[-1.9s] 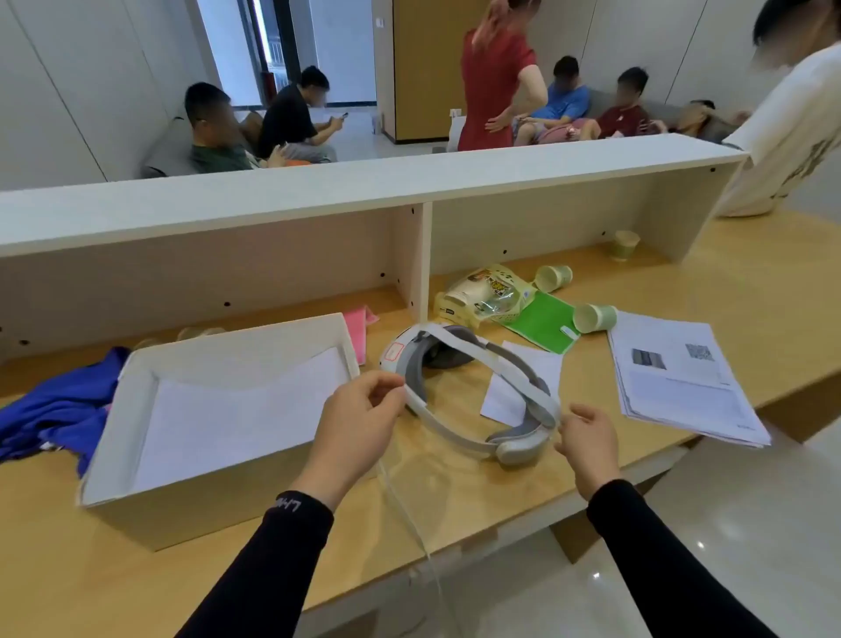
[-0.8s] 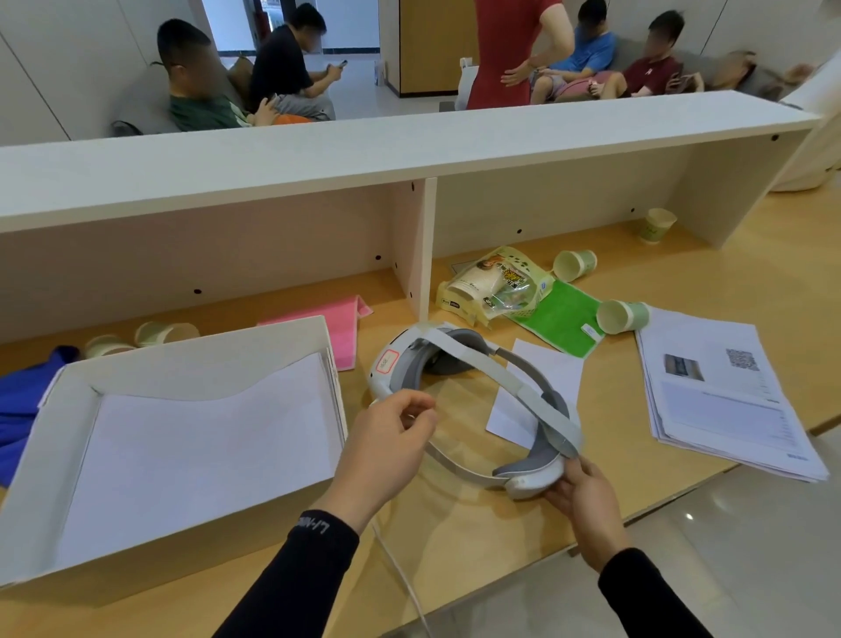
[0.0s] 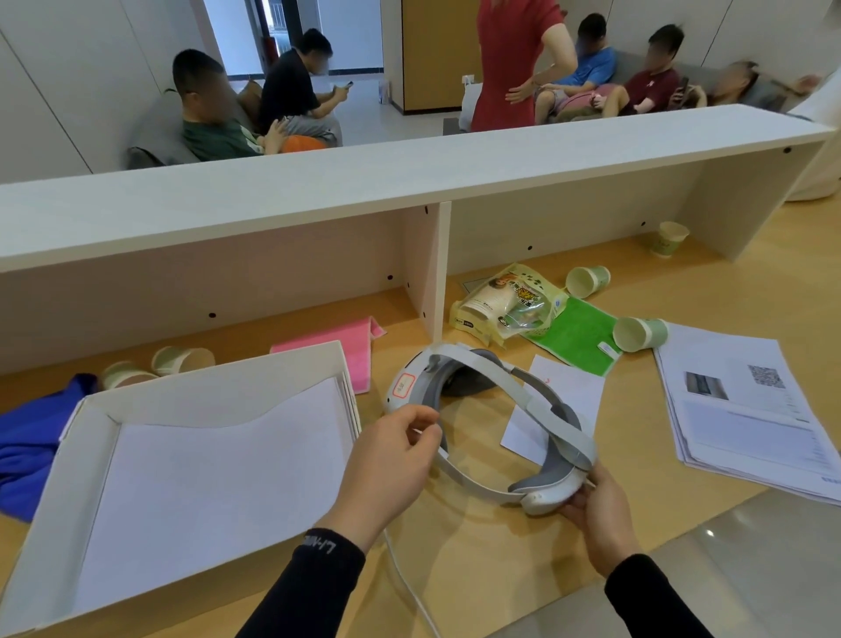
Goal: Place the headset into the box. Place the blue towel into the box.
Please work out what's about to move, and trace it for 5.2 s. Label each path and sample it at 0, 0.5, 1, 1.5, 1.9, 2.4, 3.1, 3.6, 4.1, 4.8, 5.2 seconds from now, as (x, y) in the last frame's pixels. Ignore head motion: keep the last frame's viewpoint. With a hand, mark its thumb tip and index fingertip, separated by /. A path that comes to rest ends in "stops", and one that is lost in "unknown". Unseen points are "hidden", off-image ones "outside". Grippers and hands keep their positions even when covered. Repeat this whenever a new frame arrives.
white VR headset: (490, 424) (499, 421) (489, 418) (503, 390) (365, 325) (171, 469) (137, 599) stops
white cardboard box: (191, 493) (191, 493) (191, 493) (191, 493) (191, 493) (191, 493) (191, 493) (248, 501) (205, 584) (218, 567) (218, 567)
blue towel: (35, 441) (35, 441) (35, 441) (35, 441) (35, 441) (35, 441) (35, 441) (35, 441) (35, 441) outside outside
left hand: (435, 419)/(444, 410) (441, 362)/(442, 345) (440, 354)/(456, 315) (452, 330)/(456, 318) (251, 202)/(247, 177) (18, 441)/(15, 428) outside outside/(23, 594) outside (23, 487)/outside outside
right hand: (587, 460)/(558, 461) (580, 462)/(551, 469) (580, 449)/(541, 485) (619, 390)/(574, 412) (537, 276)/(521, 319) (306, 386)/(289, 424) (339, 446)/(360, 405) (358, 528)/(337, 514) (327, 601)/(325, 541) (182, 357)/(174, 351) (230, 362)/(212, 358)

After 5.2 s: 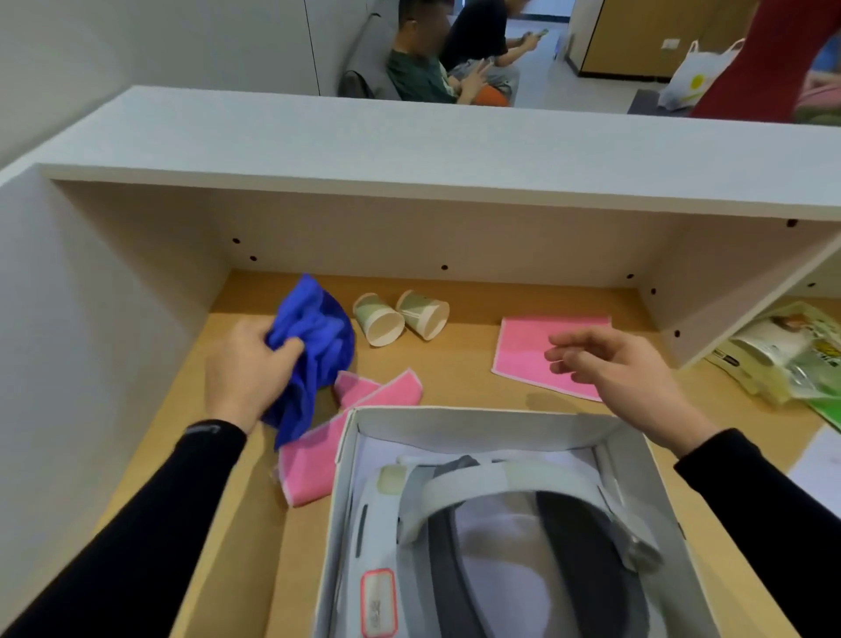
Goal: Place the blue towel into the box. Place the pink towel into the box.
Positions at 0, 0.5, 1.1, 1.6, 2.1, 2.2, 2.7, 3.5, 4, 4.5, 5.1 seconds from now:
blue towel: (310, 349) (611, 396) (546, 577) stops
pink towel: (335, 437) (335, 437) (335, 437) (352, 420) (348, 399) (359, 372) (468, 362) (450, 429) stops
pink towel: (541, 353) (541, 353) (541, 353) (541, 353) (541, 353) (541, 353) (541, 353) (559, 349) (553, 351) (589, 329) (555, 483)
left hand: (299, 333)/(286, 342) (703, 450)/(666, 391) (334, 448)/(341, 433) (327, 489)/(317, 423) (310, 410)/(319, 392) (303, 376)/(307, 370) (409, 350)/(440, 344) (516, 348)/(512, 347) (528, 352)/(525, 336) (562, 324)/(548, 310) (519, 492)/(520, 482)
right hand: (568, 351)/(547, 341) (771, 475)/(677, 315) (605, 578)/(586, 509) (551, 461)/(540, 448) (521, 416)/(512, 406) (516, 409)/(506, 399) (514, 439)/(517, 307) (583, 356)/(582, 332) (575, 371)/(583, 347) (636, 335)/(653, 326) (593, 471)/(570, 464)

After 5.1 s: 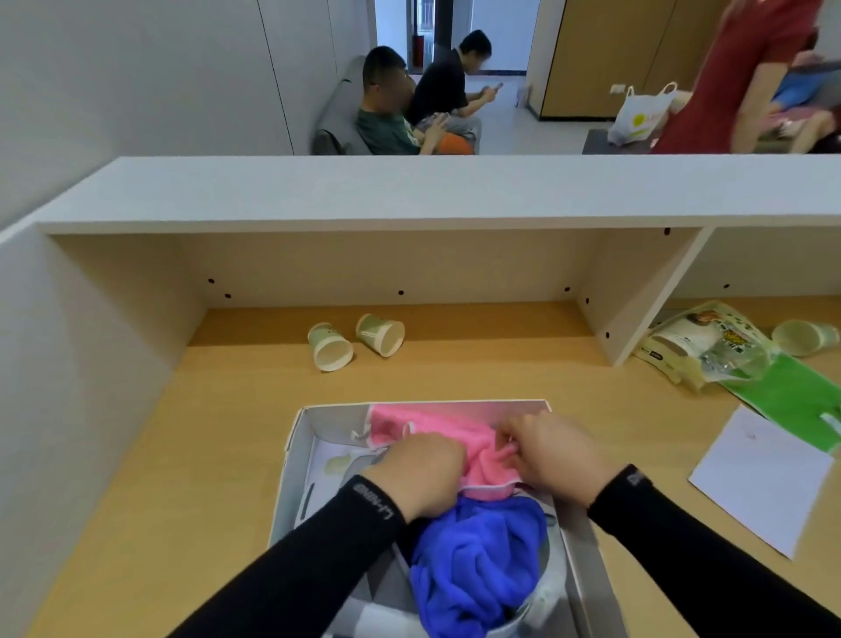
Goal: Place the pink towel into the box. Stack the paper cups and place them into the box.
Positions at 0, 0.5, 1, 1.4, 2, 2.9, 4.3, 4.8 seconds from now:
paper cup: (330, 347) (330, 347) (330, 347) (339, 344) (391, 288) (673, 342) (700, 523) (700, 523)
paper cup: (380, 334) (380, 334) (380, 334) (379, 326) (458, 323) (657, 388) (696, 533) (696, 533)
left hand: (447, 469)/(453, 464) (358, 337)/(368, 341) (337, 370)/(344, 351) (335, 370)/(326, 347) (399, 293)/(377, 294) (692, 414)/(663, 339) (791, 471)/(759, 432) (755, 501)/(709, 471)
right hand: (511, 447)/(495, 444) (427, 345)/(426, 340) (390, 348)/(378, 328) (374, 354)/(379, 333) (463, 333)/(454, 330) (683, 396)/(699, 373) (833, 483)/(814, 457) outside/(833, 442)

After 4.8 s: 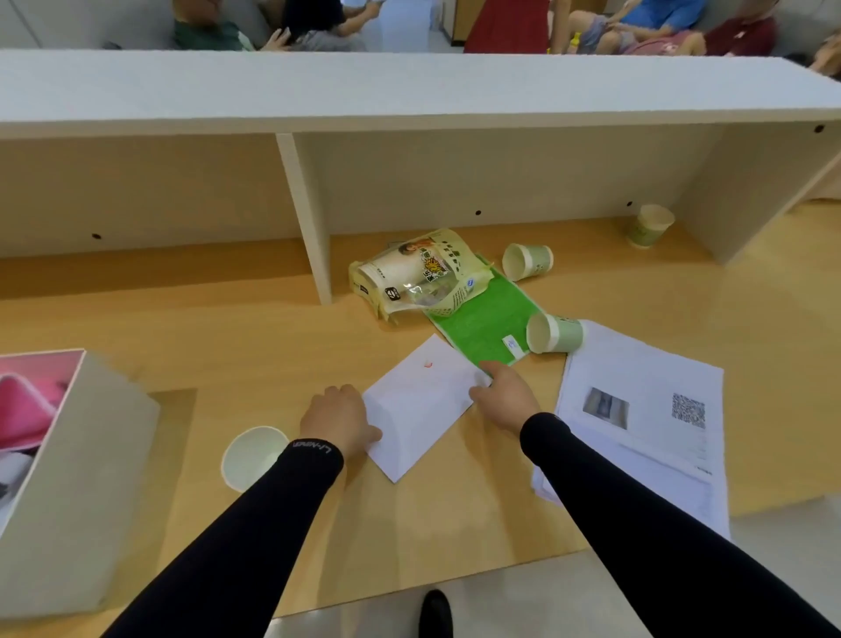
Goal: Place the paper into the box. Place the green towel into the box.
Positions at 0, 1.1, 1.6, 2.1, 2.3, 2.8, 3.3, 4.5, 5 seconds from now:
paper cup: (553, 334) (553, 334) (553, 334) (553, 334) (553, 334) (553, 334) (548, 334) (575, 298) (484, 351)
small white paper sheet: (420, 405) (266, 294) outside outside outside outside hidden hidden hidden
green towel: (486, 320) (486, 320) (486, 320) (486, 320) (486, 320) (486, 320) (486, 320) (455, 291) (422, 384)
left hand: (373, 430)/(351, 404) (124, 255)/(125, 225) outside outside outside (381, 303)/(387, 306) (463, 352)/(464, 339) (425, 224)/(432, 221) (412, 331)/(394, 290)
right hand: (475, 389)/(482, 364) (328, 294)/(338, 265) outside outside (83, 327)/(83, 330) (450, 309)/(454, 298) (545, 327)/(560, 310) (597, 271)/(582, 275) (499, 319)/(485, 327)

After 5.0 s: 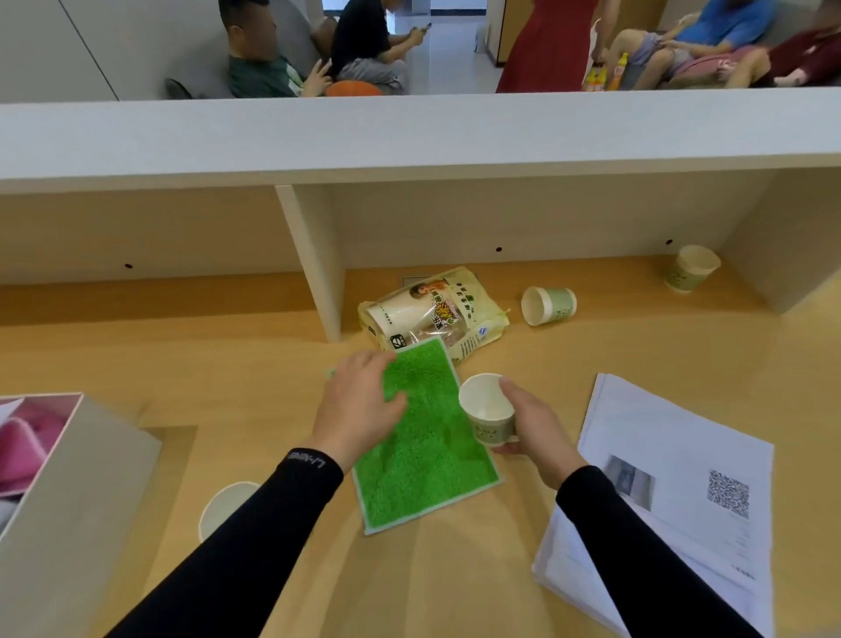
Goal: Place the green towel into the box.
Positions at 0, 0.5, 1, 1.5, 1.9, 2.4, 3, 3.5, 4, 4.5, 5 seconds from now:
paper cup: (489, 408) (488, 407) (517, 355) (503, 315) (561, 301) (583, 331) (555, 331) (469, 334) (104, 472) outside (221, 476)
paper cup: (548, 305) (548, 305) (548, 305) (539, 296) (578, 320) (598, 334) (566, 337) (475, 349) (74, 524) outside (208, 503)
paper cup: (691, 268) (691, 268) (691, 268) (691, 268) (691, 268) (694, 262) (598, 259) (487, 307) (79, 459) outside (215, 457)
green towel: (423, 437) (405, 419) stops
left hand: (408, 389)/(393, 341) (521, 435)/(475, 350) (551, 358)/(508, 318) (540, 311)/(494, 280) (601, 299)/(560, 258) (620, 329)/(590, 285) (595, 332)/(558, 291) (519, 352)/(467, 286) (45, 579)/outside outside (169, 538)/(155, 487)
right hand: (504, 379)/(489, 384) (499, 384)/(486, 393) (576, 299)/(586, 293) (538, 286)/(544, 280) (595, 276)/(570, 293) (674, 266)/(702, 243) (618, 251)/(627, 258) (484, 328)/(507, 312) outside outside (263, 430)/(266, 449)

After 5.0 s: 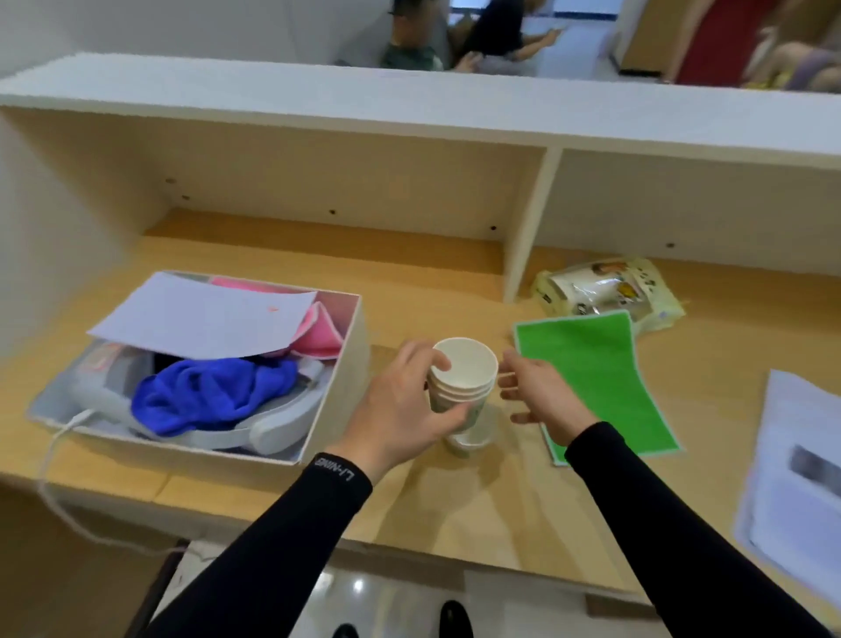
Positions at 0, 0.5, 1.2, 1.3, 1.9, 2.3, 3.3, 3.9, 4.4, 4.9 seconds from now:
paper cup: (470, 429) (466, 439) (247, 374) (270, 363) (270, 355) stops
paper cup: (469, 439) (466, 447) (249, 391) (270, 380) (267, 369) stops
paper cup: (461, 381) (467, 425) (248, 344) (273, 338) (275, 333) stops
paper cup: (459, 399) (465, 432) (244, 360) (268, 350) (271, 344) stops
paper cup: (464, 364) (468, 417) (243, 324) (270, 323) (277, 319) stops
green towel: (595, 384) (595, 384) (595, 384) (595, 384) (595, 384) (595, 384) (595, 389) (329, 268) (145, 331) (100, 348)
left hand: (476, 405)/(448, 369) (468, 454)/(469, 368) (247, 359)/(213, 291) (272, 343)/(240, 278) (317, 297)/(322, 269) (514, 388)/(515, 375) (582, 411)/(579, 416) (310, 269)/(336, 298) (92, 280)/(71, 240) (269, 282)/(280, 270)
right hand: (507, 350)/(492, 370) (480, 398)/(460, 405) (251, 322)/(249, 308) (276, 323)/(276, 311) (373, 347)/(388, 328) (580, 395)/(598, 380) (645, 387)/(632, 398) (386, 205)/(326, 197) (259, 302)/(252, 298) (418, 338)/(418, 326)

